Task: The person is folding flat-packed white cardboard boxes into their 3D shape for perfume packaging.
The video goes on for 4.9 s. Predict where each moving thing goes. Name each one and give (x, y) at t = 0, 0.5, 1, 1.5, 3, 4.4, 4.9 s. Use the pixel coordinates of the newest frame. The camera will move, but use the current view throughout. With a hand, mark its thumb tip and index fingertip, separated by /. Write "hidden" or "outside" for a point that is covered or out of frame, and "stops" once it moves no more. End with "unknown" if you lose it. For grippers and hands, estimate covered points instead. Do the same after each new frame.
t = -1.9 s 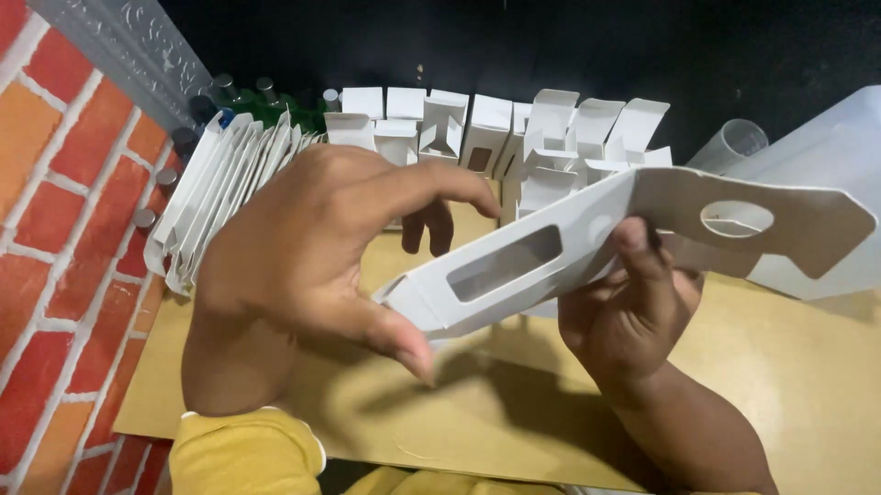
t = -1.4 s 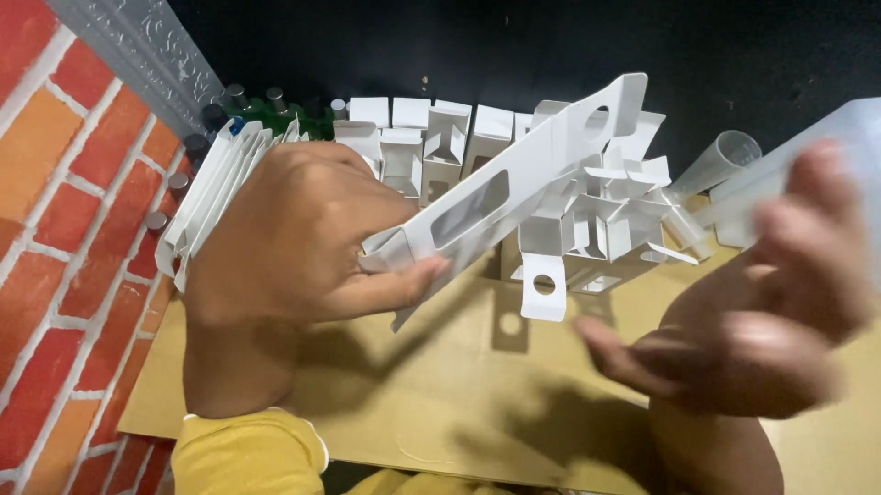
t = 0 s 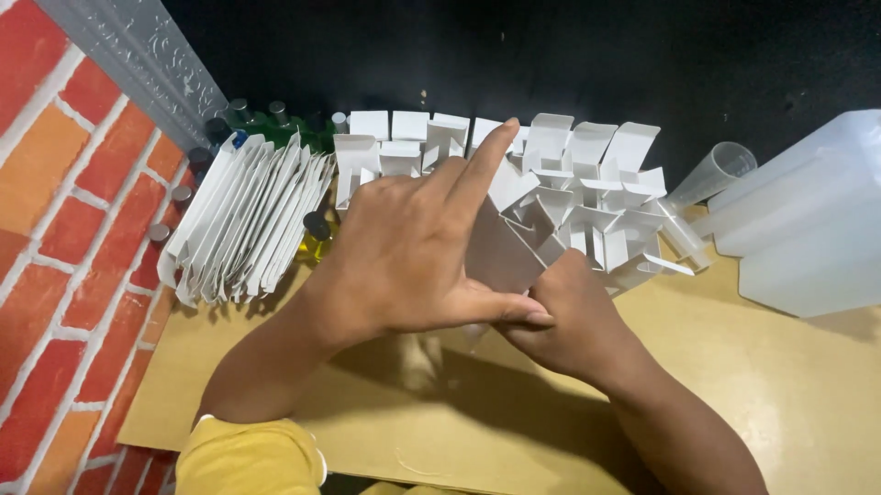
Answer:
white cardboard perfume box with window: (507, 241) (468, 220) (479, 230) (488, 202) (517, 261) (502, 269) (491, 272)
left hand: (548, 326)/(510, 125) (494, 248)/(497, 97) (508, 260)/(514, 115) (501, 241)/(483, 130) (511, 250)/(536, 217) (492, 326)/(496, 236) (487, 320)/(497, 248)
right hand: (478, 288)/(499, 286) (506, 292)/(565, 156) (509, 262)/(549, 194) (562, 245)/(586, 241) (548, 294)/(570, 244) (564, 292)/(555, 280) (561, 296)/(537, 277)

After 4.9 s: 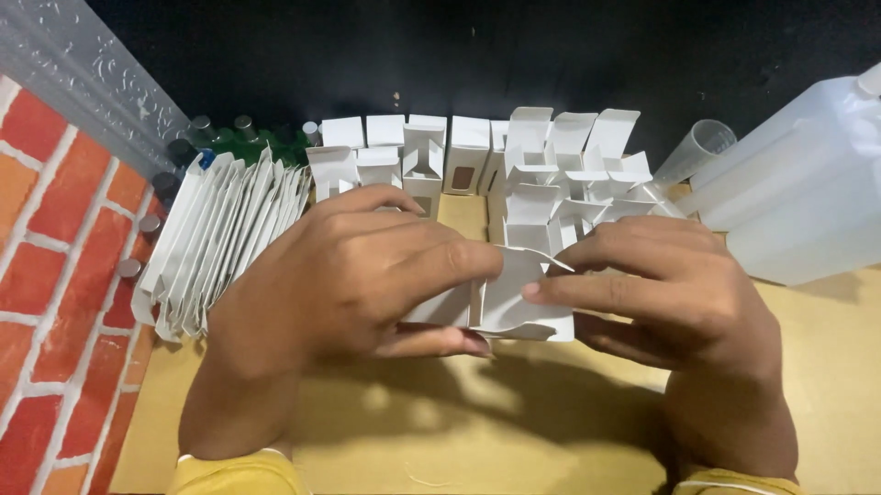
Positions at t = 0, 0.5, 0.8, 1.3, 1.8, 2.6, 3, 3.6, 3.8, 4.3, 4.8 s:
white cardboard perfume box with window: (489, 296) (492, 306) (507, 270) (500, 249) (500, 257) (495, 264) (512, 281) (522, 293) (521, 302) (522, 288) (518, 283)
left hand: (490, 349)/(493, 272) (476, 339)/(474, 258) (503, 315)/(496, 227) (510, 301)/(486, 195) (519, 312)/(506, 227) (509, 314)/(502, 221) (526, 321)/(535, 243) (526, 322)/(534, 265) (517, 338)/(532, 267) (524, 328)/(530, 252) (526, 320)/(520, 240)
right hand: (563, 314)/(537, 296) (554, 338)/(540, 316) (548, 292)/(558, 239) (532, 301)/(550, 229) (543, 314)/(583, 244) (554, 349)/(542, 306) (609, 286)/(597, 270) (575, 278)/(573, 273) (601, 270)/(596, 267) (584, 315)/(615, 277) (559, 297)/(574, 258)

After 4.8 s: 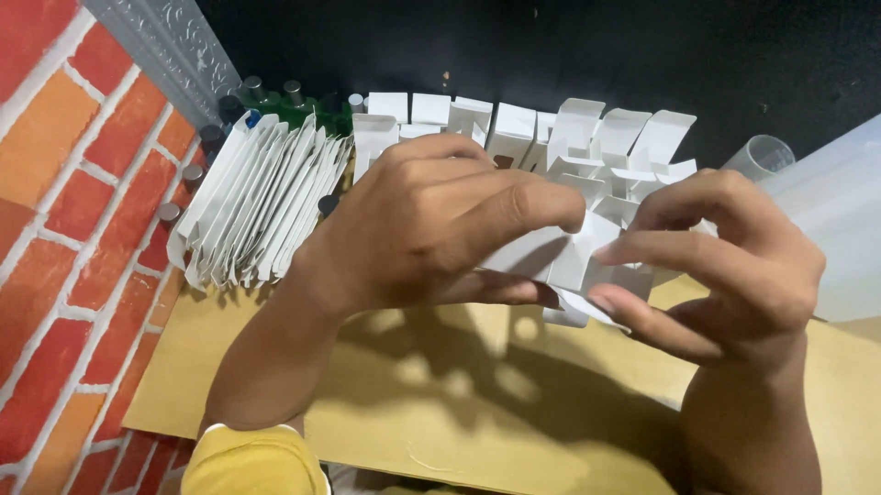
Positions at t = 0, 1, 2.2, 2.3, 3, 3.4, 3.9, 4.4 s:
white cardboard perfume box with window: (557, 258) (565, 247) (564, 236) (566, 240) (570, 225) (559, 189) (558, 209) (564, 209)
left hand: (564, 293)/(569, 209) (562, 299)/(589, 259) (563, 231)/(576, 260) (563, 234)/(574, 266) (566, 260)/(576, 207) (576, 229)/(587, 194) (580, 257)/(572, 175) (585, 238)/(573, 179)
right hand: (596, 280)/(618, 242) (616, 318)/(629, 269) (629, 307)/(634, 271) (620, 305)/(647, 283) (598, 278)/(605, 230) (598, 236)/(628, 192) (582, 254)/(604, 215) (581, 246)/(599, 211)

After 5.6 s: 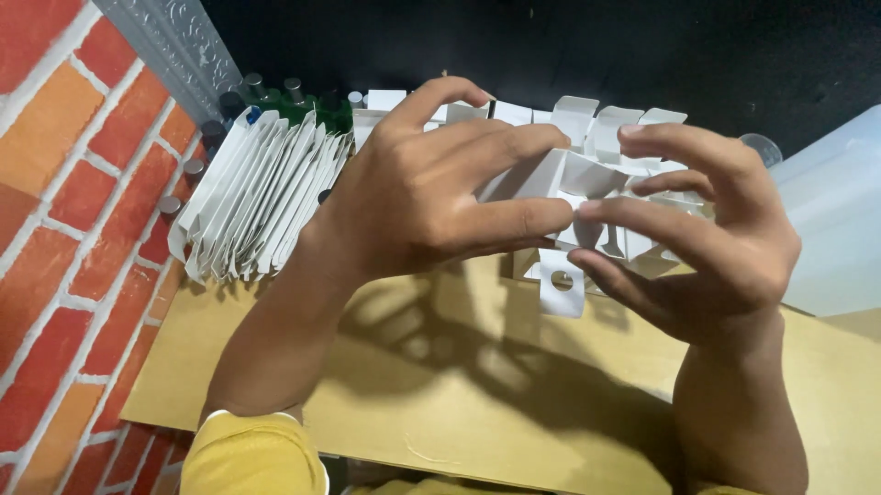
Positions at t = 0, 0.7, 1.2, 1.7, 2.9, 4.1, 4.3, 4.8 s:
white cardboard perfume box with window: (551, 190) (562, 229) (687, 192) (642, 295) (545, 290) (515, 314) (460, 279) (463, 292)
left hand: (546, 185)/(570, 203) (567, 230)/(585, 192) (542, 224)/(551, 96) (531, 143)/(547, 90) (437, 263)/(446, 188) (523, 368)/(534, 333) (483, 340)/(453, 293) (411, 326)/(463, 331)
right hand: (572, 247)/(599, 197) (572, 259)/(597, 175) unknown

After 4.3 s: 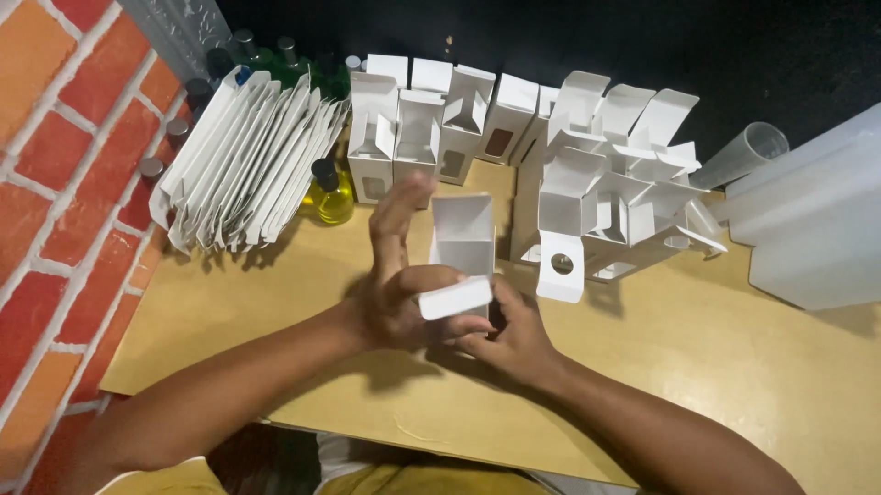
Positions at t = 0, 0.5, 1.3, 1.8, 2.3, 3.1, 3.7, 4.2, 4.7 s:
white cardboard perfume box with window: (461, 261) (464, 276) (470, 261) (477, 264) (470, 275) stops
left hand: (484, 325)/(456, 276) (412, 308)/(464, 315) (449, 280)/(449, 236) (450, 306)/(475, 257) (449, 318)/(464, 252) (429, 270)/(445, 259) (433, 302)/(455, 266) (436, 302)/(454, 266) (440, 300)/(457, 260)
right hand: (464, 332)/(465, 285) (442, 345)/(452, 292) (449, 329)/(499, 235) (451, 339)/(514, 248) (468, 354)/(502, 273) (468, 369)/(515, 277) (469, 364)/(512, 274) (467, 365)/(513, 273) (461, 360)/(506, 271)

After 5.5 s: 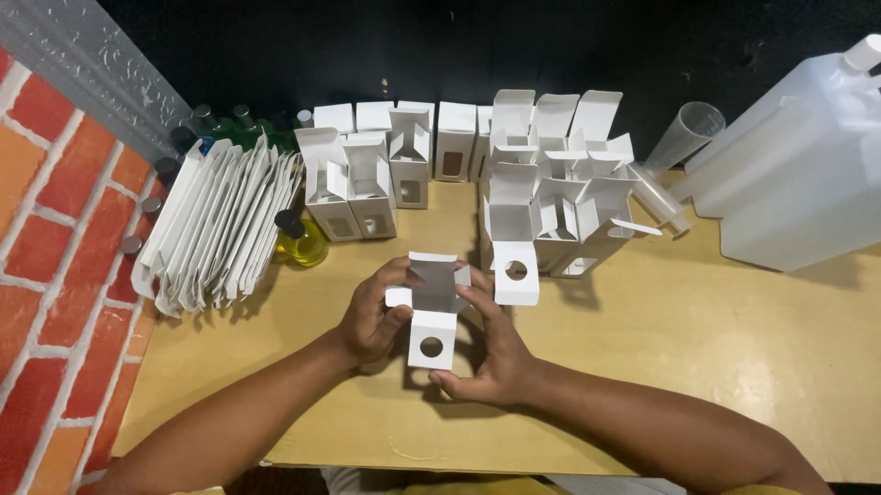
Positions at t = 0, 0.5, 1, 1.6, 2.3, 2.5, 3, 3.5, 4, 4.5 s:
white cardboard perfume box with window: (432, 298) (509, 343) (670, 302) (587, 238) (580, 224) (605, 224) (695, 217) (526, 247) (543, 241) (553, 246)
left hand: (403, 308)/(419, 280) (479, 345)/(494, 306) (647, 297)/(651, 257) (541, 236)/(546, 168) (526, 217)/(528, 159) (548, 218)/(550, 161) (642, 206)/(649, 149) (496, 242)/(495, 193) (505, 246)/(511, 192) (509, 257)/(517, 194)
right hand: (434, 373)/(457, 287) (491, 436)/(554, 338) (625, 393)/(741, 288) (586, 349)/(649, 227) (591, 334)/(616, 211) (623, 334)/(644, 209) (716, 332)/(731, 210) (546, 355)/(554, 243) (570, 345)/(572, 234) (592, 347)/(587, 229)

